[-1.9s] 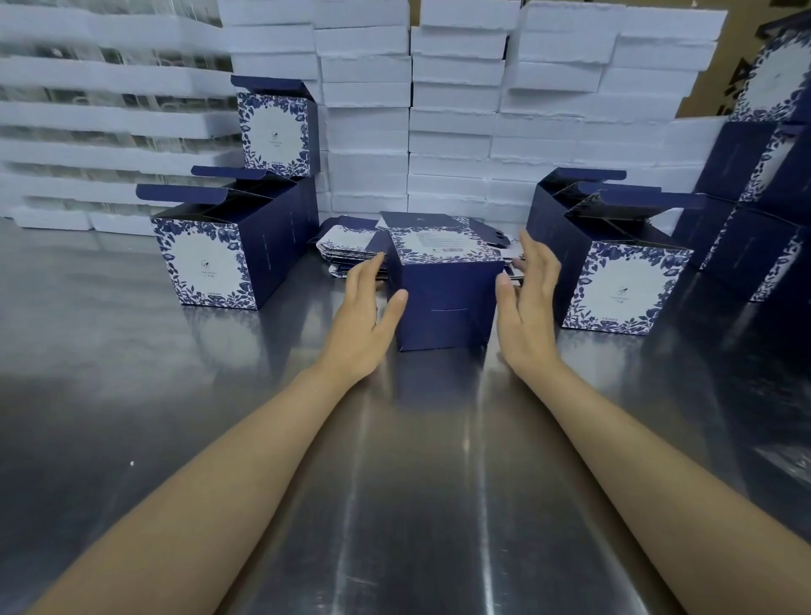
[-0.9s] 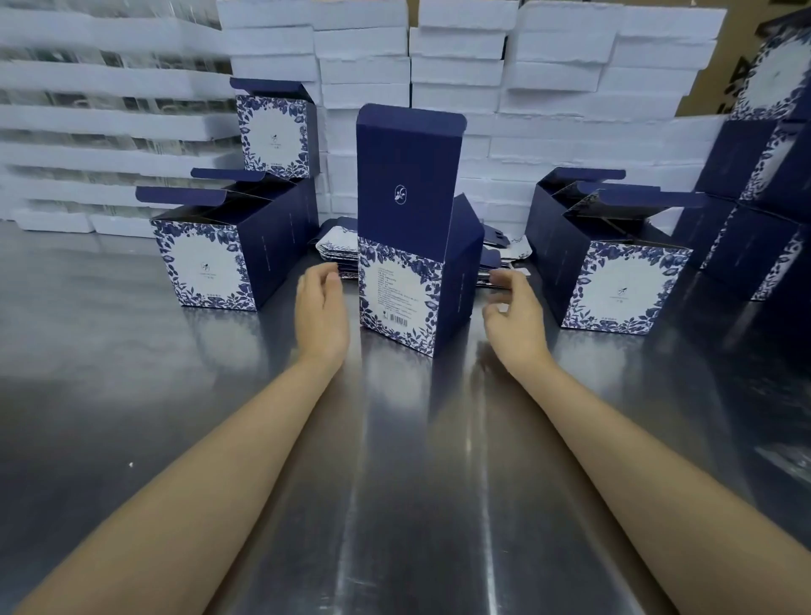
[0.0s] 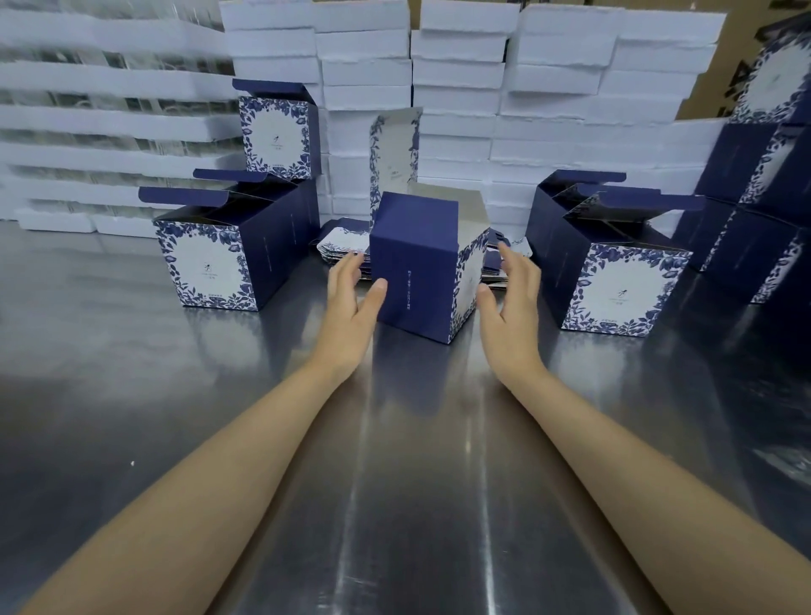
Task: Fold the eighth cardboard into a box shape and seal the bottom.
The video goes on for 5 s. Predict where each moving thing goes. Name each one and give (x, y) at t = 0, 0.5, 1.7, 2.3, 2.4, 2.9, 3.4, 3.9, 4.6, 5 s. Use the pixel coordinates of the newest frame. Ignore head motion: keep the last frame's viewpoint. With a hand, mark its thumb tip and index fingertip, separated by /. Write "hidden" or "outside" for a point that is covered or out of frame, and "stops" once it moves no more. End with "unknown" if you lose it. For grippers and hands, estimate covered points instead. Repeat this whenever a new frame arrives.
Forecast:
navy floral cardboard box: (427, 269) (421, 268) (431, 289) (425, 296) (429, 303) (419, 310) (423, 328) (423, 297) (423, 294) (423, 306)
left hand: (377, 280)/(364, 251) (372, 282)/(366, 268) (388, 234)/(384, 272) (384, 253)/(397, 248) (385, 259)/(380, 255) (376, 250)/(354, 262) (378, 274)/(352, 278) (392, 241)/(355, 275) (371, 204)/(368, 208) (315, 173)/(381, 221)
right hand: (485, 287)/(499, 246) (489, 303)/(470, 289) (480, 232)/(461, 222) (479, 249)/(469, 255) (480, 256)/(468, 255) (462, 262)/(467, 263) (452, 302)/(466, 293) (458, 253)/(457, 258) (490, 198)/(486, 180) (514, 187)/(475, 225)

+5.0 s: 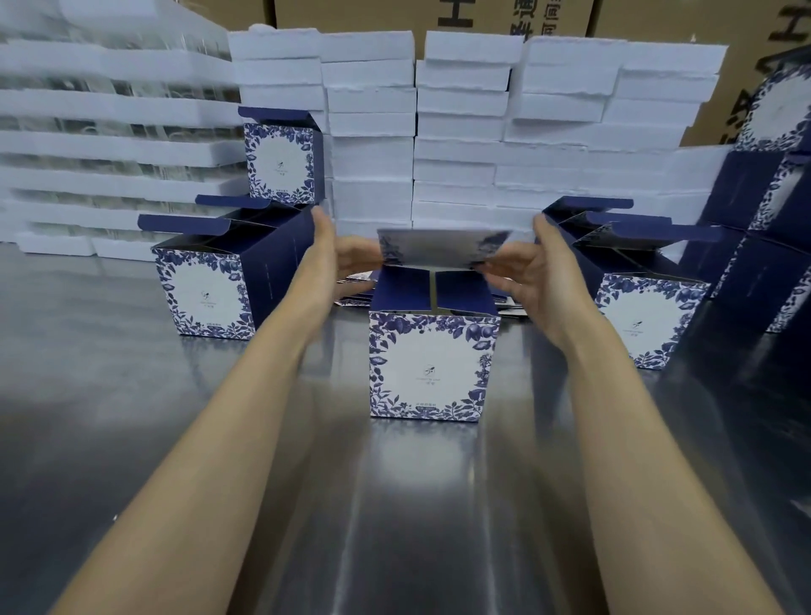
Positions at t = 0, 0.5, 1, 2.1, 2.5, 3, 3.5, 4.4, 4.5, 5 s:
navy floral cardboard box: (431, 340) (439, 344) (438, 359) (422, 343) (425, 341) (431, 343) (433, 327) (419, 340) stops
left hand: (320, 203)/(387, 251) (401, 278)/(416, 280) (415, 283)/(415, 289) (438, 263)/(388, 283) (418, 242)/(381, 270) (441, 224)/(447, 231) (417, 224)/(422, 234) (426, 273)/(408, 271) (422, 275)/(410, 270) (430, 284)/(413, 261)
right hand: (525, 218)/(486, 257) (450, 281)/(439, 266) (442, 280)/(444, 286) (453, 256)/(439, 258) (447, 251)/(441, 245) (452, 238)/(452, 244) (481, 222)/(479, 232) (467, 283)/(478, 292) (448, 292)/(459, 295) (426, 292)/(456, 262)

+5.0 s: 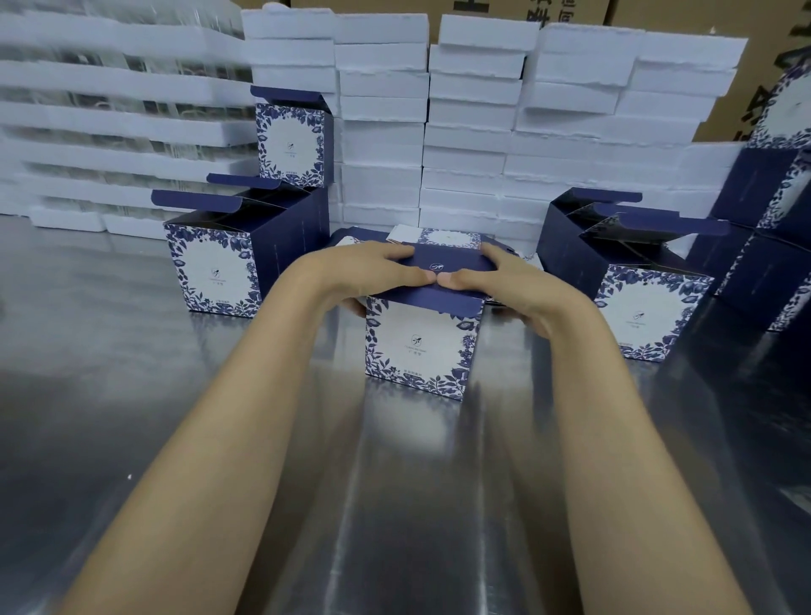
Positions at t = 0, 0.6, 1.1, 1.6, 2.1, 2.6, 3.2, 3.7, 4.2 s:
navy floral cardboard box: (424, 325) (431, 324) (430, 325) (431, 325) (417, 320) (408, 328) (430, 339) (405, 326) (409, 333)
left hand: (437, 267)/(421, 245) (403, 250)/(383, 237) (439, 261)/(396, 247) (441, 264)/(406, 250) (409, 249)/(383, 220) (393, 246)/(374, 261) (420, 255)/(410, 280) (403, 253)/(384, 267) (426, 257)/(402, 278)
right hand: (433, 275)/(463, 248) (468, 283)/(481, 284) (474, 282)/(477, 284) (456, 264)/(467, 265) (462, 256)/(455, 270) (470, 277)/(454, 273) (450, 262)/(421, 253) (463, 271)/(461, 272) (462, 280)/(455, 277)

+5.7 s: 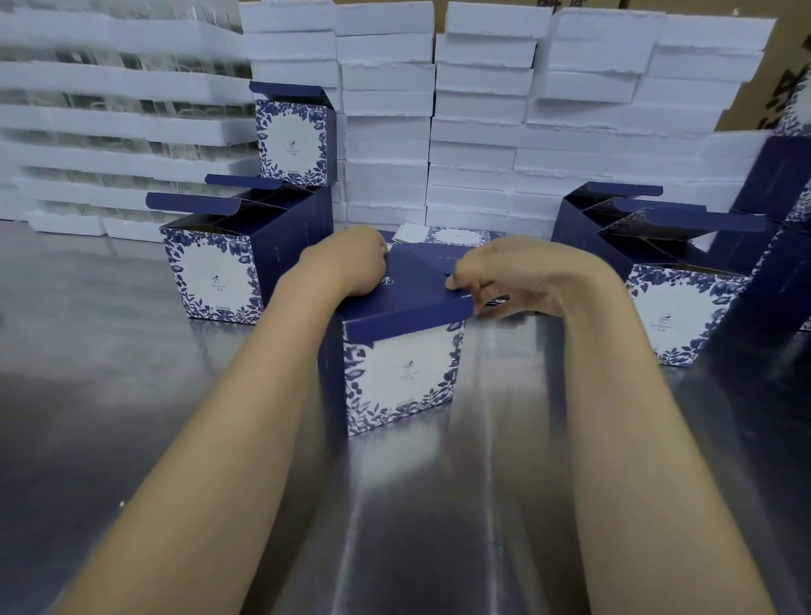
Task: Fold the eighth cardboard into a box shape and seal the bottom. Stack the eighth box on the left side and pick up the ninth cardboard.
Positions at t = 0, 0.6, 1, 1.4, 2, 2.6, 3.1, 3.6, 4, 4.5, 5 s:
navy floral cardboard box: (397, 340) (398, 343) (397, 335) (402, 323) (389, 297) (385, 285) (265, 119) (260, 154) (258, 141) stops
left hand: (368, 252)/(368, 275) (394, 254)/(391, 266) (356, 211)/(358, 237) (369, 265)/(358, 255) (395, 270)/(391, 232) (433, 297)/(374, 233) (307, 126)/(233, 50) (298, 146)/(231, 85) (403, 290)/(413, 290) (408, 335)/(420, 337) (423, 338)/(436, 340)
right hand: (446, 288)/(457, 286) (419, 278)/(424, 276) (445, 221)/(439, 250) (435, 257)/(445, 258) (423, 283)/(418, 255) (446, 246)/(423, 256) (434, 312)/(412, 319) (434, 306)/(412, 314) (431, 322)/(414, 337) (456, 303)/(465, 275) (459, 294)/(459, 270)

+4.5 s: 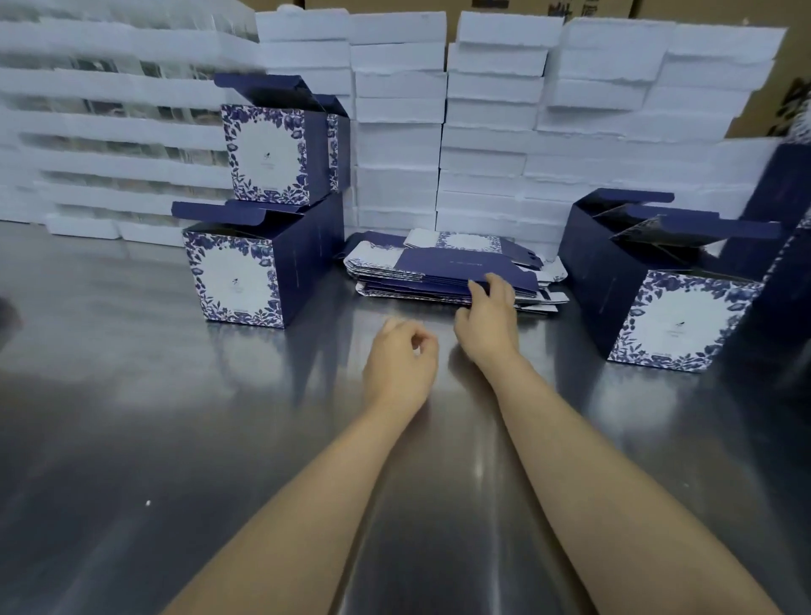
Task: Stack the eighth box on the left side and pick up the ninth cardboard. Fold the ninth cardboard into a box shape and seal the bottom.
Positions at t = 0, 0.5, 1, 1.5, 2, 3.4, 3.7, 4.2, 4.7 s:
navy floral cardboard box: (454, 257) (454, 257) (449, 252) (450, 244) (546, 143) (453, 350) (452, 354) (457, 361) (526, 311)
left hand: (423, 339)/(435, 341) (437, 342)/(450, 344) (438, 340)/(452, 342) (438, 338)/(452, 343) (411, 292)/(417, 288) (414, 340)/(426, 322) (420, 344)/(408, 320) (385, 339)/(343, 319) (383, 281)/(393, 270)
right hand: (469, 307)/(477, 280) (471, 298)/(471, 275) (472, 293)/(464, 270) (479, 293)/(476, 259) (608, 133)/(597, 110) (438, 344)/(443, 334) (429, 334)/(443, 319) (476, 339)/(507, 320) (526, 300)/(498, 300)

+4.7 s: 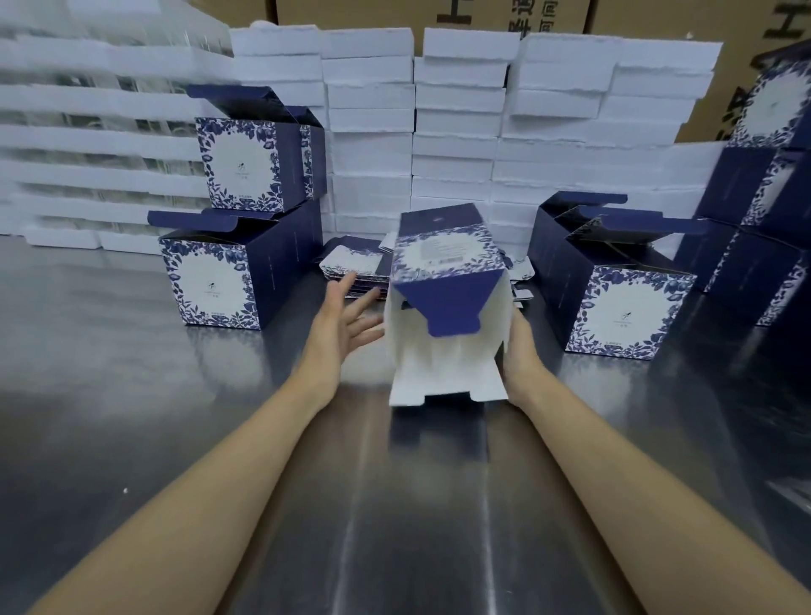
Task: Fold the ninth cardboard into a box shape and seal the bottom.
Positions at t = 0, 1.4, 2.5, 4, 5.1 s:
navy floral cardboard box: (447, 298) (390, 293) (403, 287) (432, 281) (447, 289)
left hand: (344, 280)/(360, 270) (314, 288)/(331, 298) (364, 312)/(358, 284) (371, 315)/(391, 277) (396, 328)/(412, 298)
right hand: (486, 296)/(458, 296) (461, 321)/(435, 304) (448, 298)/(437, 292) (441, 297)/(449, 270) (477, 279)/(445, 276)

